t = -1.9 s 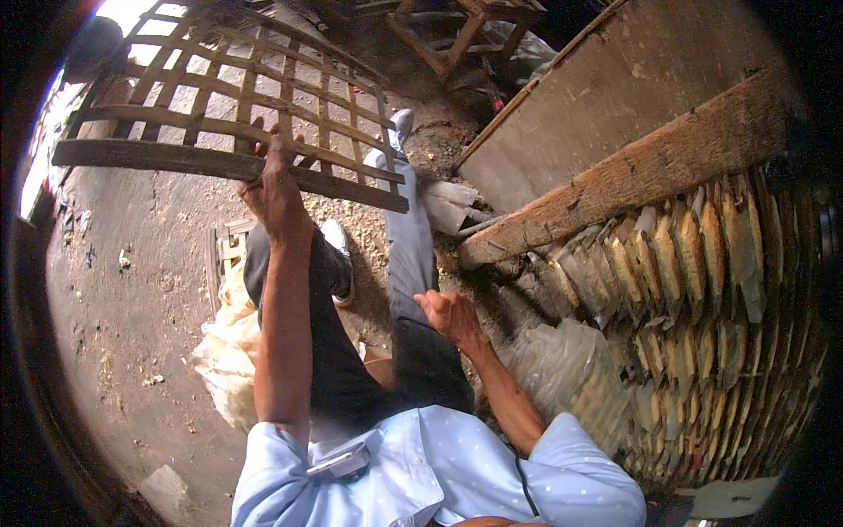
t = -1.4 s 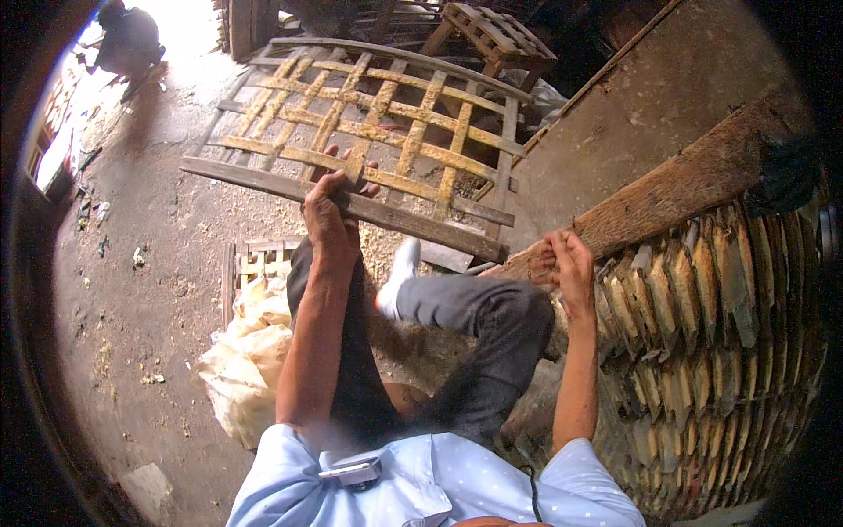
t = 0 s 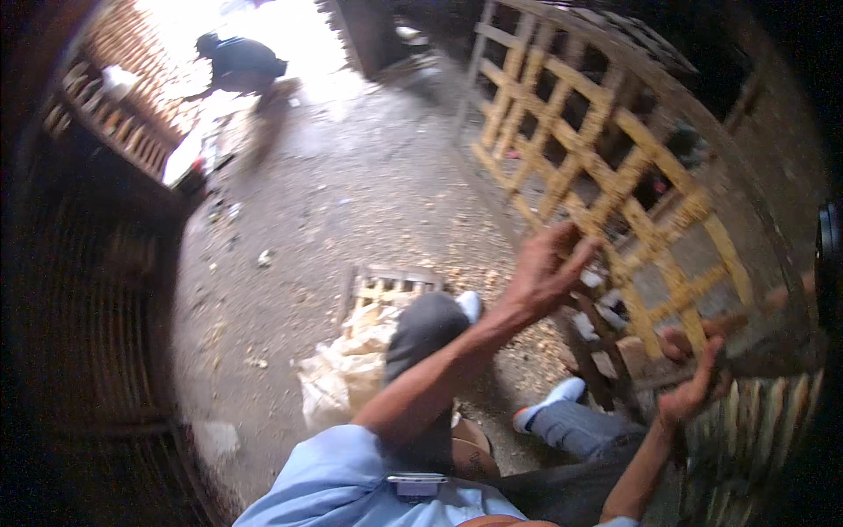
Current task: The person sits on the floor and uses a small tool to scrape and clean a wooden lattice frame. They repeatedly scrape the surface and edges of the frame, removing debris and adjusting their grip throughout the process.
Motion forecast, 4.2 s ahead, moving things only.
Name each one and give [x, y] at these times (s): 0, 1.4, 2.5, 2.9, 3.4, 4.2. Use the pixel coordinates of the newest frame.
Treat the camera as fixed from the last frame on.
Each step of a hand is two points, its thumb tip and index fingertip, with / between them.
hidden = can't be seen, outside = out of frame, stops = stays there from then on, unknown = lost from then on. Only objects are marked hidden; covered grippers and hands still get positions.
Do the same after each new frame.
woven wooden lattice frame: [616, 184] [604, 198] [586, 209] stops
left hand: [592, 245]/[578, 239] [572, 238]/[572, 258] [577, 263]/[553, 272] [565, 259]/[557, 261] [563, 259]/[559, 265] [571, 259]/[560, 270]

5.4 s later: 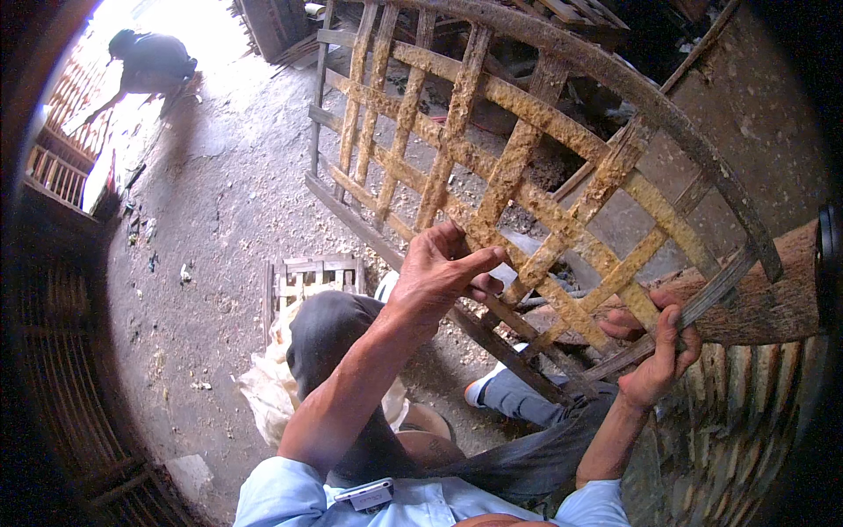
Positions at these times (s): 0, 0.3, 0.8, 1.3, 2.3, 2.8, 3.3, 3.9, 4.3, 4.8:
woven wooden lattice frame: [507, 178] [506, 178] [507, 177] [502, 181] [504, 178] [505, 175] [502, 178] [504, 179] [504, 176] [487, 192]
left hand: [505, 248]/[479, 257] [496, 252]/[480, 256] [502, 246]/[476, 258] [485, 245]/[476, 246] [488, 233]/[489, 246] [471, 234]/[472, 250] [460, 224]/[473, 242] [461, 214]/[475, 236] [458, 210]/[475, 234] [451, 214]/[474, 232]

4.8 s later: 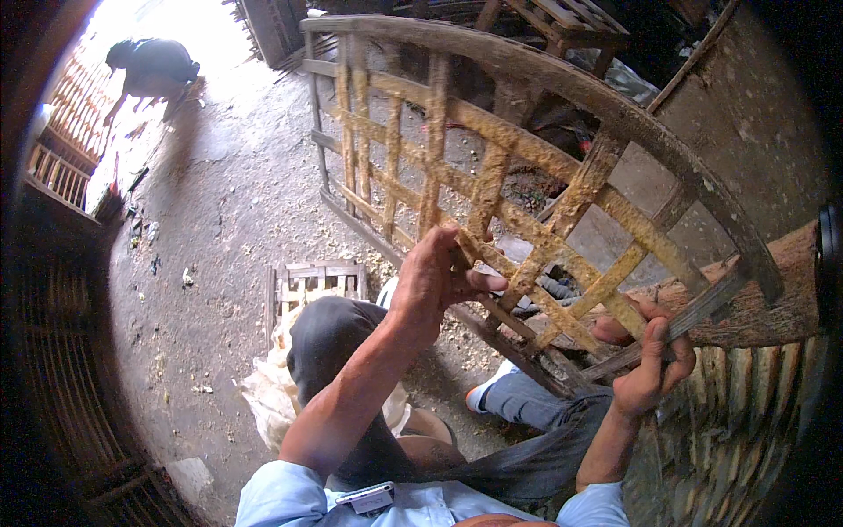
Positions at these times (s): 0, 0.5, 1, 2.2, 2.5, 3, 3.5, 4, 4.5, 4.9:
woven wooden lattice frame: [490, 200] [504, 186] [501, 193] [503, 197] [510, 194] [516, 190] stops
left hand: [455, 222]/[477, 240] [460, 217]/[476, 255] [463, 234]/[468, 258] [455, 233]/[468, 258] [460, 224]/[474, 256] [472, 229]/[480, 257] [491, 232]/[484, 262] [477, 229]/[485, 255] [473, 235]/[475, 261] [494, 234]/[495, 261]
right hand: [662, 319]/[654, 305] [675, 305]/[659, 292] [672, 307]/[660, 296] [670, 302]/[656, 289] [673, 300]/[661, 287] [678, 301]/[667, 284] [681, 300]/[672, 282] stops

